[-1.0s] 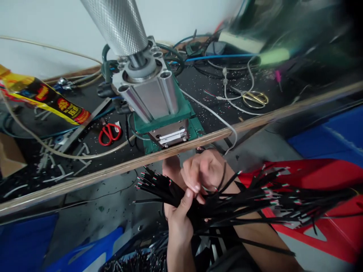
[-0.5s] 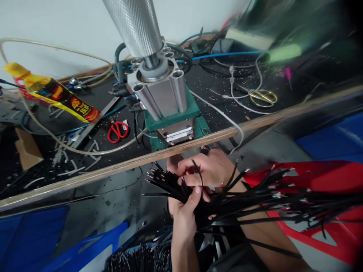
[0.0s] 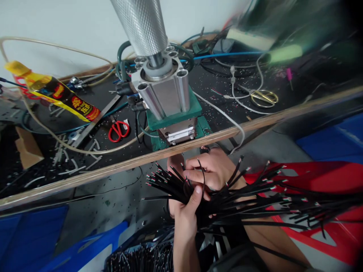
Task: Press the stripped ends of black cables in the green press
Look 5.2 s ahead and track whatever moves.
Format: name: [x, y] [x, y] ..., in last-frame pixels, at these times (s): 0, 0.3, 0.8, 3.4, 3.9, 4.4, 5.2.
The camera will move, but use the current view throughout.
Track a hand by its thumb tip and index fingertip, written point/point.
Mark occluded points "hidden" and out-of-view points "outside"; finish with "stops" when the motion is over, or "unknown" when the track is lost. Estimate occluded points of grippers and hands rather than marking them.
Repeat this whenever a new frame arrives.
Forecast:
bundle of black cables: [210, 204] [209, 206] [202, 203] [215, 200] [214, 203] [213, 207] [203, 202]
left hand: [198, 184]/[195, 184] [201, 185]/[204, 195] [197, 177]/[201, 187] [202, 183]/[194, 177] unknown

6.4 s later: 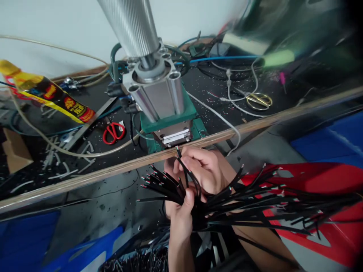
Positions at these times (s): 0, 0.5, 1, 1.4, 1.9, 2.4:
bundle of black cables: [205, 209] [213, 207] [210, 209] [206, 209] [199, 216] [199, 216]
left hand: [190, 188]/[198, 192] [203, 187]/[200, 189] unknown
right hand: [179, 157]/[182, 174] [186, 168]/[190, 181] [182, 159]/[192, 174] [173, 145]/[178, 162] [169, 140]/[175, 161] [169, 140]/[174, 160]

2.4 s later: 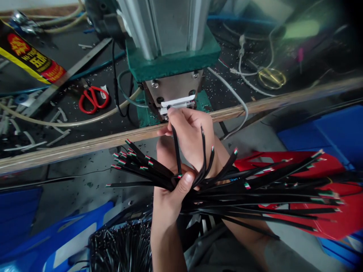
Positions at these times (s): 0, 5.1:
bundle of black cables: [200, 196] [203, 175]
left hand: [195, 170]/[191, 165] [211, 158]/[197, 156]

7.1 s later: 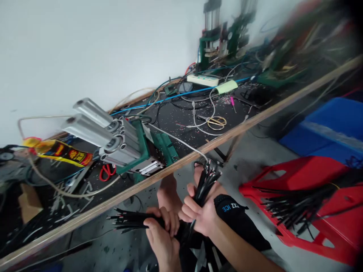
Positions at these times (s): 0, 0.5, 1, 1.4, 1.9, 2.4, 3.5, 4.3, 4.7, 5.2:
bundle of black cables: [183, 225] [181, 227] [174, 230] [171, 226] [167, 227] [168, 226] [173, 231] [173, 230] [172, 233] [166, 230]
left hand: [147, 214]/[162, 216] [157, 210]/[171, 212] [162, 206]/[169, 212] [156, 203]/[164, 210] [153, 201]/[162, 207] [152, 200]/[162, 211] [157, 204]/[169, 208] [153, 209]/[166, 210] [155, 210]/[159, 209] [164, 210]/[162, 211]
right hand: [210, 182]/[193, 198] [165, 190]/[165, 191] [148, 191]/[156, 199] [144, 178]/[153, 190] [143, 175]/[151, 188] [144, 173]/[151, 188] [150, 188]/[155, 203] [141, 204]/[150, 200] [144, 185]/[152, 196] [140, 175]/[149, 188]

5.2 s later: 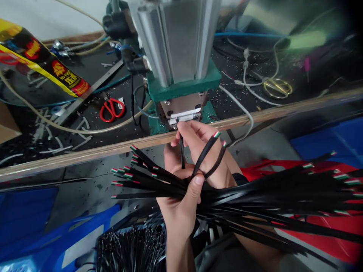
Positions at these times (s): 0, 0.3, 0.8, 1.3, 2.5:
bundle of black cables: [210, 201] [206, 201] [204, 201] [205, 202] [219, 200]
right hand: [174, 116]/[177, 140] [170, 114]/[181, 140] [170, 113]/[178, 138] [171, 114]/[177, 141] [190, 142]/[180, 147]

